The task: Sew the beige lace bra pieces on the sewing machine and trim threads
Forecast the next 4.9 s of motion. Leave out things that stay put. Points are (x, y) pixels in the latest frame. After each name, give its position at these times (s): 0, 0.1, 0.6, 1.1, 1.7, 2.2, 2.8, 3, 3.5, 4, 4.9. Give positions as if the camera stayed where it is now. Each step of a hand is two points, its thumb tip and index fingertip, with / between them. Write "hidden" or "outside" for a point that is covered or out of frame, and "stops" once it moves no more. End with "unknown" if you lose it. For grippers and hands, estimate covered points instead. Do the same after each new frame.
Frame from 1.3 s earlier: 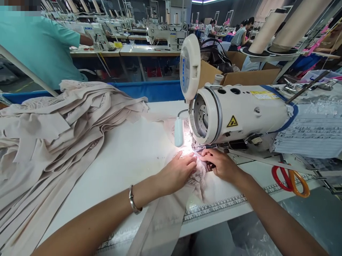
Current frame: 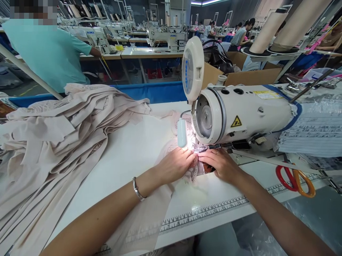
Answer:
beige lace bra: (185, 153) (185, 151) (181, 141) (179, 140) (176, 138) (173, 136) (166, 132) (169, 134) stops
beige lace bra: hidden hidden hidden hidden hidden hidden hidden hidden (53, 98) outside (191, 213)
left hand: (195, 162)/(194, 161) (194, 161)/(193, 161) (193, 160)/(192, 161) (198, 166)/(199, 167) (189, 160)/(198, 159) (183, 151)/(195, 153) (176, 157)/(176, 143) (120, 137)/(105, 120) (28, 95)/(32, 99) outside (187, 233)/(188, 222)
right hand: (213, 160)/(199, 160) (212, 160)/(199, 161) (211, 159)/(200, 160) (212, 159)/(201, 161) (216, 160)/(203, 162) (219, 161)/(204, 162) (220, 170)/(212, 174) (226, 183)/(215, 184) (225, 194)/(210, 193) outside (193, 197)/(196, 202)

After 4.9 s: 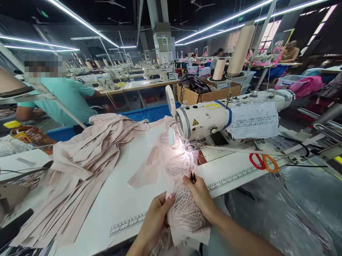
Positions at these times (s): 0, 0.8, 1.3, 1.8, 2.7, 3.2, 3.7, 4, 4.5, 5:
beige lace bra: (182, 188) (182, 192) (180, 199) (178, 192) (204, 178) stops
small black thread snips: (192, 178) (185, 186) (182, 194) (184, 192) (197, 155) (195, 158) (191, 162) (192, 163) (191, 162) (195, 160)
left hand: (178, 195)/(181, 196) (179, 191)/(174, 208) (162, 174)/(168, 180) (171, 172)/(167, 187) (195, 176)/(199, 167) (192, 168)/(189, 162) (191, 169)/(189, 163) (191, 169)/(190, 156) (191, 168)/(188, 155) (190, 170)/(191, 163)
right hand: (182, 176)/(187, 184) (174, 192)/(188, 193) (174, 200)/(186, 202) (184, 193)/(189, 198) (198, 156)/(197, 157) (193, 157)/(194, 159) (192, 157)/(189, 157) (193, 159)/(188, 157) (196, 158)/(188, 153) (197, 159)/(192, 156)

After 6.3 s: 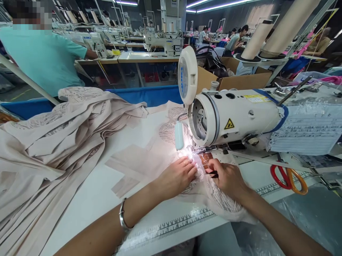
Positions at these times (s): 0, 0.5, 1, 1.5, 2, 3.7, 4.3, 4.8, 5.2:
beige lace bra: (167, 131) (167, 131) (167, 131) (167, 131) (167, 131) (138, 123) (123, 124) (45, 197) outside
beige lace bra: (206, 186) (205, 181) (203, 177) (203, 174) (203, 173) (200, 165) stops
small black thread snips: (213, 174) (207, 169) (208, 168) (208, 166) (216, 173) hidden (161, 146) (181, 182) outside
left hand: (197, 174)/(196, 174) (200, 182)/(196, 171) (196, 175)/(196, 168) (199, 176)/(195, 164) (202, 180)/(196, 166) (110, 103)/(126, 104) (87, 107)/(107, 103) unknown
right hand: (212, 170)/(207, 165) (210, 168)/(196, 156) (209, 165)/(196, 159) (210, 160)/(197, 160) (221, 165)/(207, 164) (185, 199)/(187, 210) (161, 131)/(161, 141) (169, 170)/(165, 185) outside

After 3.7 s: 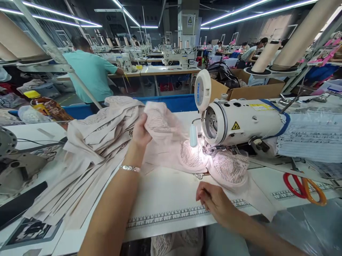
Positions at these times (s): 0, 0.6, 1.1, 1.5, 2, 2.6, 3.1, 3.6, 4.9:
beige lace bra: (160, 124) (149, 124) (114, 163) (179, 251) outside outside outside outside outside
small black thread snips: hidden (178, 144) (195, 171) (209, 239) outside (246, 254) outside outside outside
left hand: (143, 108)/(153, 109) (129, 111)/(141, 108) (76, 158)/(108, 138) outside outside (183, 254)/outside outside outside outside
right hand: (197, 188)/(198, 199) (178, 131)/(178, 140) (186, 160)/(181, 174) (195, 246)/(210, 253) outside outside outside outside (238, 253)/(235, 244)

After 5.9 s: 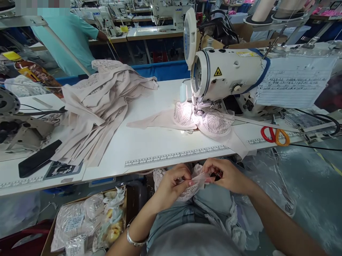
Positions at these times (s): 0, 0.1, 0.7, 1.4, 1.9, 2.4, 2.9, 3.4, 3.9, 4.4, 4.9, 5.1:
small black thread snips: (216, 175) (216, 174) (221, 168) (221, 168) (211, 173) (213, 172) (213, 168) (212, 167) (210, 169) (208, 168) (208, 170) (214, 177)
left hand: (197, 179)/(190, 187) (196, 180)/(190, 187) (194, 178)/(185, 185) (190, 179)/(183, 187) (201, 176)/(198, 182) (201, 171)/(199, 177) (201, 171)/(200, 177) (200, 170)/(198, 177) (200, 170)/(200, 176) stops
right hand: (203, 181)/(206, 175) (204, 179)/(206, 174) (207, 170)/(211, 173) (207, 169)/(215, 170) (199, 174)/(203, 172) (201, 173)/(205, 175) (200, 169)/(202, 173) (199, 168)/(203, 173) (199, 170)/(199, 170) (204, 164)/(200, 172) (195, 172)/(198, 171) (207, 163)/(204, 166)

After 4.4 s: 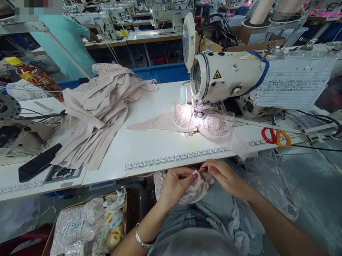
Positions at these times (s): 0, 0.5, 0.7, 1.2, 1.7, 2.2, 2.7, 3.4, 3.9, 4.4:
beige lace bra: (197, 187) (196, 189) (197, 188) (207, 201) (189, 188) (189, 177) (173, 178) stops
small black thread snips: (209, 171) (209, 173) (215, 180) (236, 203) (223, 177) (206, 181) (215, 116) (209, 126) (208, 127) hidden
left hand: (202, 174)/(201, 177) (202, 177)/(202, 181) (202, 175)/(202, 180) (193, 170)/(198, 166) unknown
right hand: (205, 167)/(201, 174) (196, 175)/(199, 174) (207, 166)/(205, 169) (222, 216)/(233, 209) (211, 180)/(223, 186) (207, 175)/(201, 177) (211, 116)/(214, 116) (215, 121)/(199, 120) (215, 121)/(199, 120) unknown

